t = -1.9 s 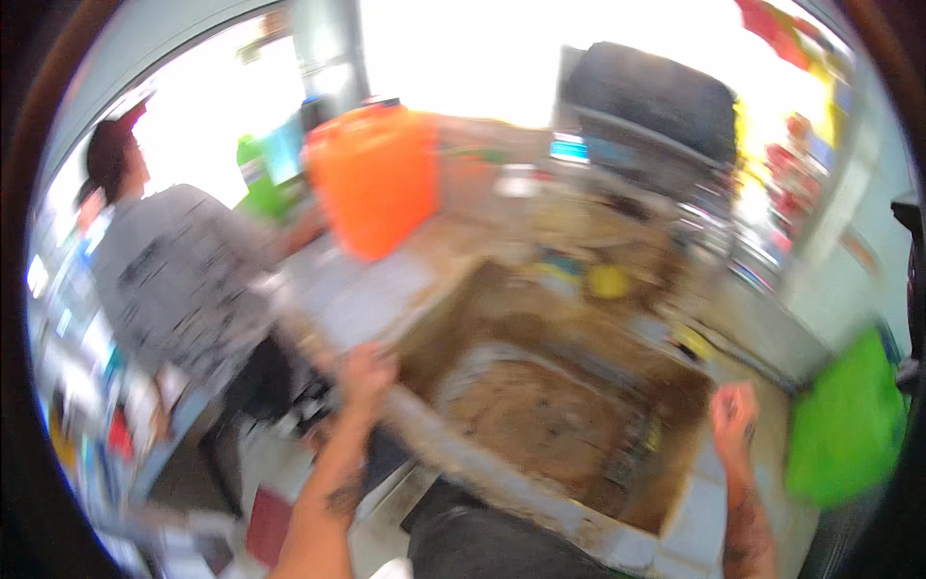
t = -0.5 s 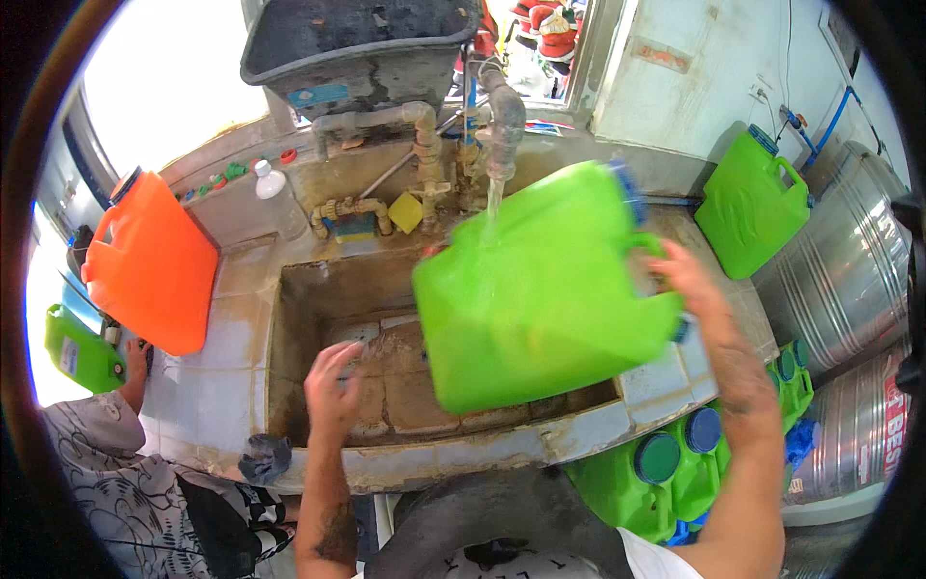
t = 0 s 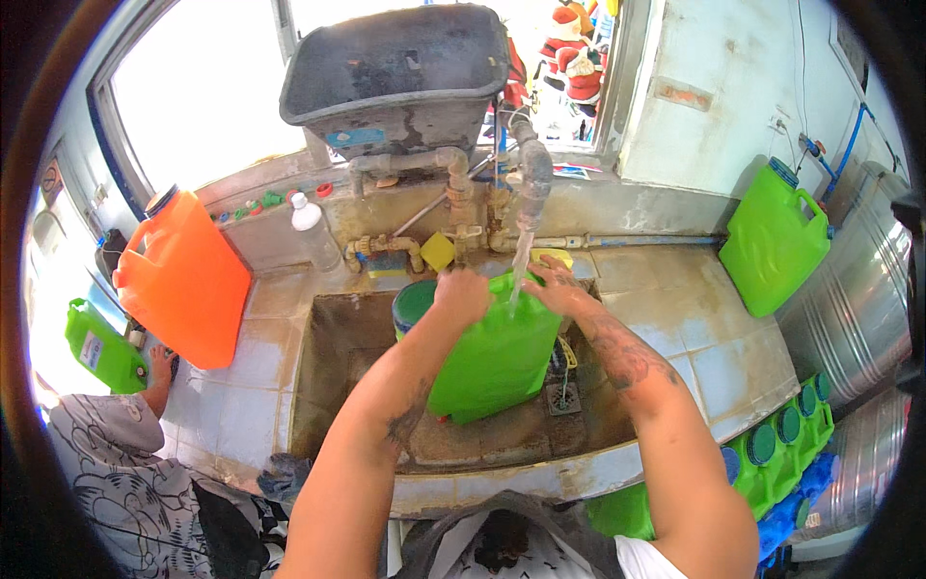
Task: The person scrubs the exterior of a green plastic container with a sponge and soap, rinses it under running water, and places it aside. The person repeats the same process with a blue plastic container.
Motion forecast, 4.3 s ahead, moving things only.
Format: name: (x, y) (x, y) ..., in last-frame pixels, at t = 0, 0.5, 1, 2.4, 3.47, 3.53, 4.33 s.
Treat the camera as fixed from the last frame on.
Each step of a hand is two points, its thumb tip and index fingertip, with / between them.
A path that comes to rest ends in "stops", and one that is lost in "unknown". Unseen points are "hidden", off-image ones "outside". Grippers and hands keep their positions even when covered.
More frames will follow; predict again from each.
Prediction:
green plastic jerrycan: (492, 352) (477, 361) (396, 392) (396, 392) (416, 392) (423, 390) (432, 381)
yellow sponge: (551, 258) (551, 258) (575, 278) (475, 351) (437, 381) (432, 384) (452, 370)
clear soap bottle with white top: (314, 232) (314, 232) (314, 232) (374, 249) (327, 240) stops
large green and blue screw cap: (415, 305) (404, 344) (334, 410) (334, 410) (346, 407) (352, 403) (363, 384)
small blue and green screw cap: (611, 346) (540, 316) (440, 326) (440, 326) (462, 328) (468, 326) (489, 321)
left hand: (492, 305)/(483, 288) (499, 348)/(500, 318) (327, 277)/(305, 268) (371, 258)/(384, 241) (421, 384)/(412, 362) (436, 371)/(427, 350) (457, 359)/(450, 342)
right hand: (520, 286)/(526, 265) (567, 284)/(563, 277) (581, 276)/(576, 271) (480, 304)/(460, 311) (468, 417)/(471, 394) (448, 425)/(448, 399) (478, 417)/(452, 386)

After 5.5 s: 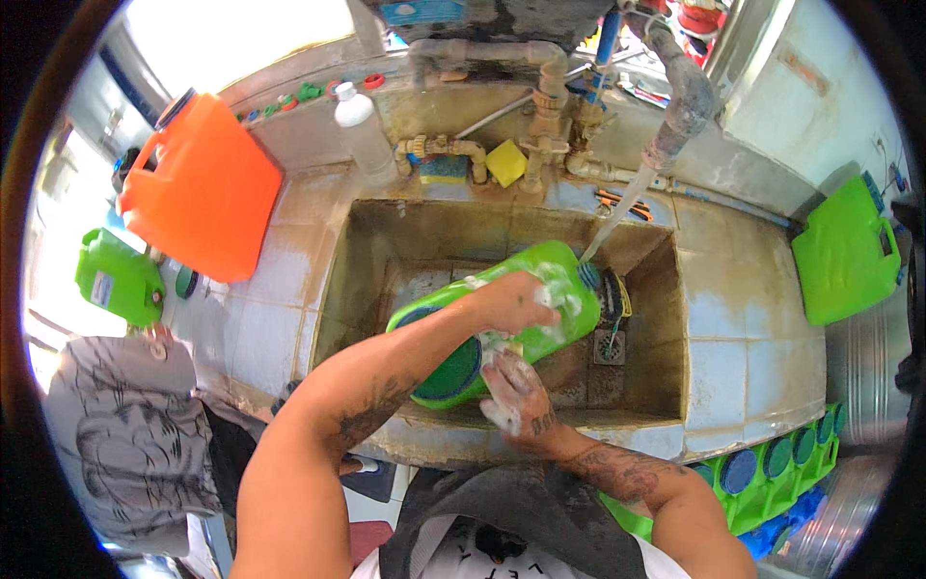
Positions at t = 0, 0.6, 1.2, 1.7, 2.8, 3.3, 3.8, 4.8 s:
green plastic jerrycan: (499, 318) (446, 324) (455, 325) (440, 327) (476, 331) (467, 336) (461, 339) (429, 329)
yellow sponge: (499, 362) (520, 289) (446, 231) (471, 247) (459, 218) (527, 300) (534, 298) (524, 300)
large green and blue screw cap: (438, 359) (384, 397) (388, 396) (362, 396) (405, 362) hidden hidden (345, 278)
small blue and green screw cap: (589, 274) (367, 238) (385, 219) (392, 214) hidden (401, 306) (380, 319) (353, 380)
left hand: (547, 309)/(532, 309) (379, 286)/(376, 297) (400, 278)/(398, 276) (391, 279)/(396, 270) (447, 272)/(450, 259) (389, 321)/(396, 301) (373, 328)/(379, 318) (361, 304)/(355, 311)
right hand: (486, 398)/(486, 360) (471, 311)/(472, 282) (449, 253)/(450, 222) (486, 251)/(477, 249) (471, 238)/(467, 214) (525, 309)/(526, 288) (535, 311)/(529, 294) (492, 308)/(493, 292)

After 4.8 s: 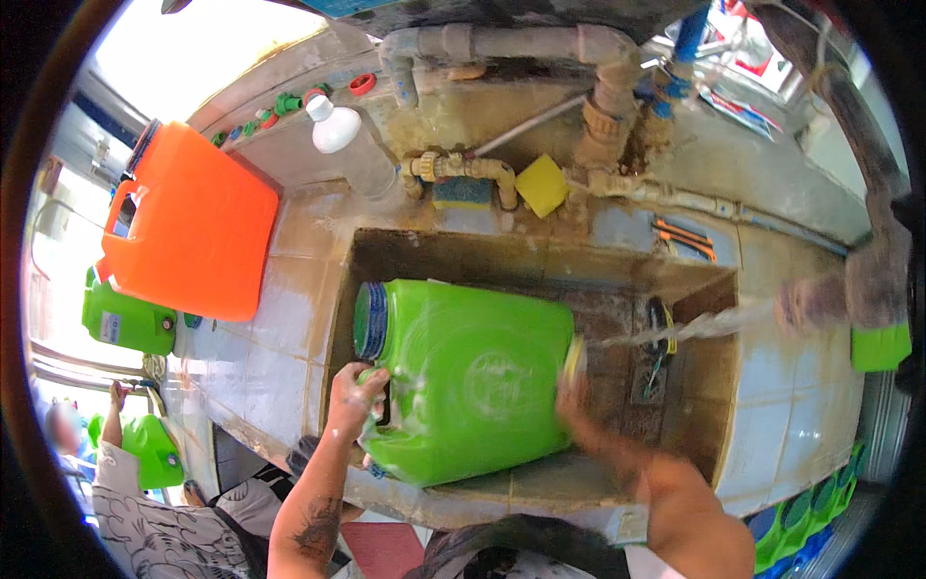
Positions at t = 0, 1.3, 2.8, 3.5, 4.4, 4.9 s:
green plastic jerrycan: (466, 379) (408, 377) (504, 403) (460, 403) (531, 400) (563, 382)
yellow sponge: (574, 358) (620, 311) (507, 240) (493, 409) (610, 397) (569, 391)
large green and blue screw cap: (370, 320) (336, 304) (489, 292) (558, 344) (495, 353) (513, 350)
small blue and green screw cap: (376, 468) hidden (419, 465) (355, 376) hidden hidden
left hand: (385, 369)/(379, 371) (341, 379)/(329, 359) (470, 373)/(460, 362) (453, 371)/(452, 364) (454, 392)/(455, 362) (469, 387)/(474, 360)
right hand: (537, 366)/(539, 345) (610, 327)/(630, 326) (496, 257)/(506, 227) (528, 401)/(529, 359) (608, 401)/(621, 370) (571, 400)/(577, 358)

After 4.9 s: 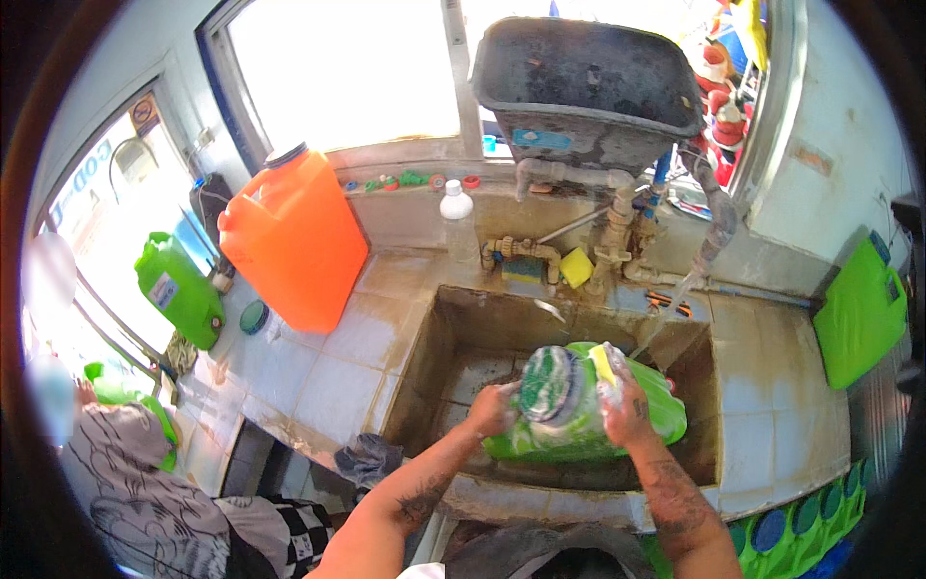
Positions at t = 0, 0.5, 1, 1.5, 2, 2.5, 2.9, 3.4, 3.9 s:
green plastic jerrycan: (586, 408) (546, 402) (524, 412) (531, 409) (530, 419) (539, 417) (532, 404) (567, 399) (528, 387)
yellow sponge: (603, 366) (626, 378) (638, 383) (650, 387) (644, 413) (672, 300) (669, 297) (679, 293) (679, 293)
large green and blue screw cap: (548, 384) (454, 375) (442, 373) (437, 371) (439, 376) (451, 370) (434, 376) (481, 395) (431, 386)
left hand: (512, 414)/(517, 392) (466, 342)/(467, 323) (577, 391)/(574, 372) (565, 392)/(566, 377) (571, 401)/(565, 388) (629, 423)/(614, 418) (616, 390)/(604, 387) (650, 360)/(645, 355) (609, 362)/(601, 361)
right hand: (601, 387)/(604, 358) (615, 394)/(614, 373) (598, 393)/(587, 366) (660, 392)/(656, 373) (641, 397)/(639, 398) (687, 323)/(684, 311) (665, 314)/(669, 299) (653, 360)/(663, 344) (607, 373)/(621, 360)

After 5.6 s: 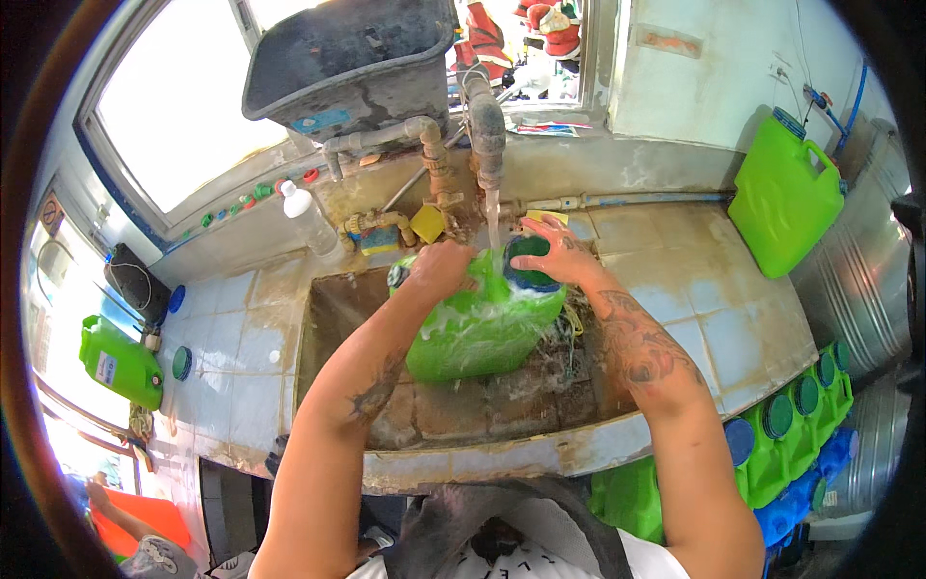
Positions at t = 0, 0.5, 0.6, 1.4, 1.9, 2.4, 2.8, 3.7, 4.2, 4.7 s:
green plastic jerrycan: (477, 318) (476, 317) (484, 311) (506, 298) (449, 326) (416, 343) (412, 338) (418, 333) (475, 311) (502, 304)
large green and blue screw cap: (531, 262) (522, 268) (547, 262) (597, 287) (489, 282) (429, 284) (426, 291) (511, 217) (662, 317) (662, 317)
small blue and green screw cap: (398, 275) hidden hidden hidden (364, 293) (328, 320) (327, 320) (325, 315) (401, 286) (496, 252)
left hand: (476, 283)/(466, 264) (526, 233)/(527, 226) (529, 243)/(529, 242) (497, 234)/(492, 218) (424, 285)/(430, 276) (380, 312)/(386, 299) (379, 311)/(384, 296) (384, 315)/(380, 298) (485, 269)/(484, 246) (489, 266)/(499, 246)
right hand: (509, 264)/(525, 220) (498, 278)/(524, 235) (526, 272)/(549, 232) (579, 277)/(605, 249) (473, 301)/(459, 271) (407, 331)/(424, 312) (449, 325)/(423, 268) (501, 200)/(516, 172) (611, 291)/(627, 269) (570, 295)/(585, 292)

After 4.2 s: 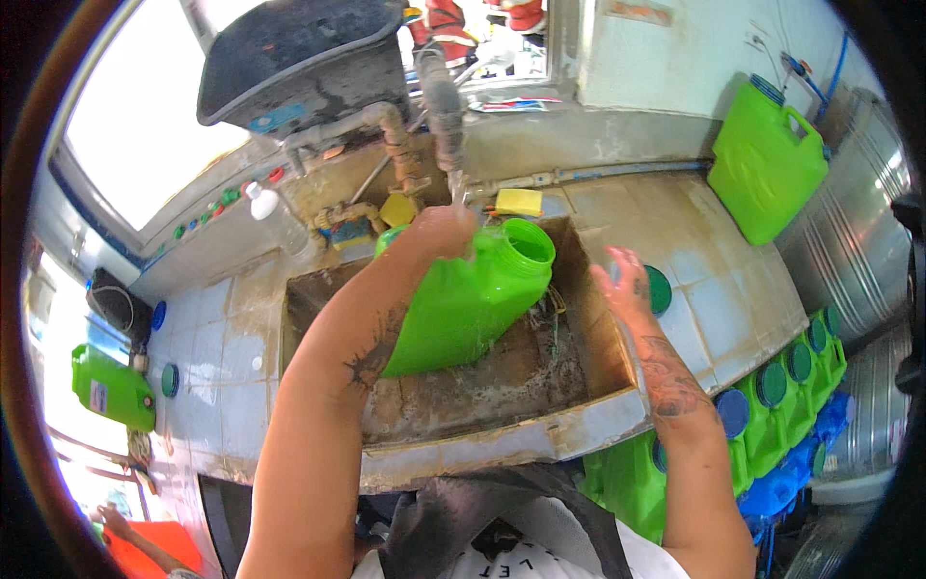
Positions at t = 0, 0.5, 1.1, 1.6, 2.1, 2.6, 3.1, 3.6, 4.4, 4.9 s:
green plastic jerrycan: (456, 300) (482, 291) (485, 292) (477, 294) (498, 292) (439, 311) (434, 317) (433, 321) (473, 298) (451, 315)
small blue and green screw cap: (377, 280) (472, 238) (472, 237) (473, 217) (475, 198) (361, 303) (359, 322) (355, 321) (391, 337) (384, 328)
left hand: (463, 256)/(460, 233) (466, 253)/(475, 232) (514, 210)/(489, 213) (479, 248)/(478, 227) (465, 171)/(481, 198) (365, 284)/(360, 302) (357, 314)/(355, 307) (362, 311)/(353, 315) (399, 337)/(387, 331) (396, 331)/(384, 323)
right hand: (595, 270)/(609, 247) (552, 277)/(567, 272) (552, 279)/(569, 286) (543, 277)/(560, 283) (562, 280)/(576, 286) (462, 277)/(483, 273) (458, 284)/(479, 283) (456, 285)/(477, 283) (500, 194)/(491, 203) (478, 210)/(476, 212)

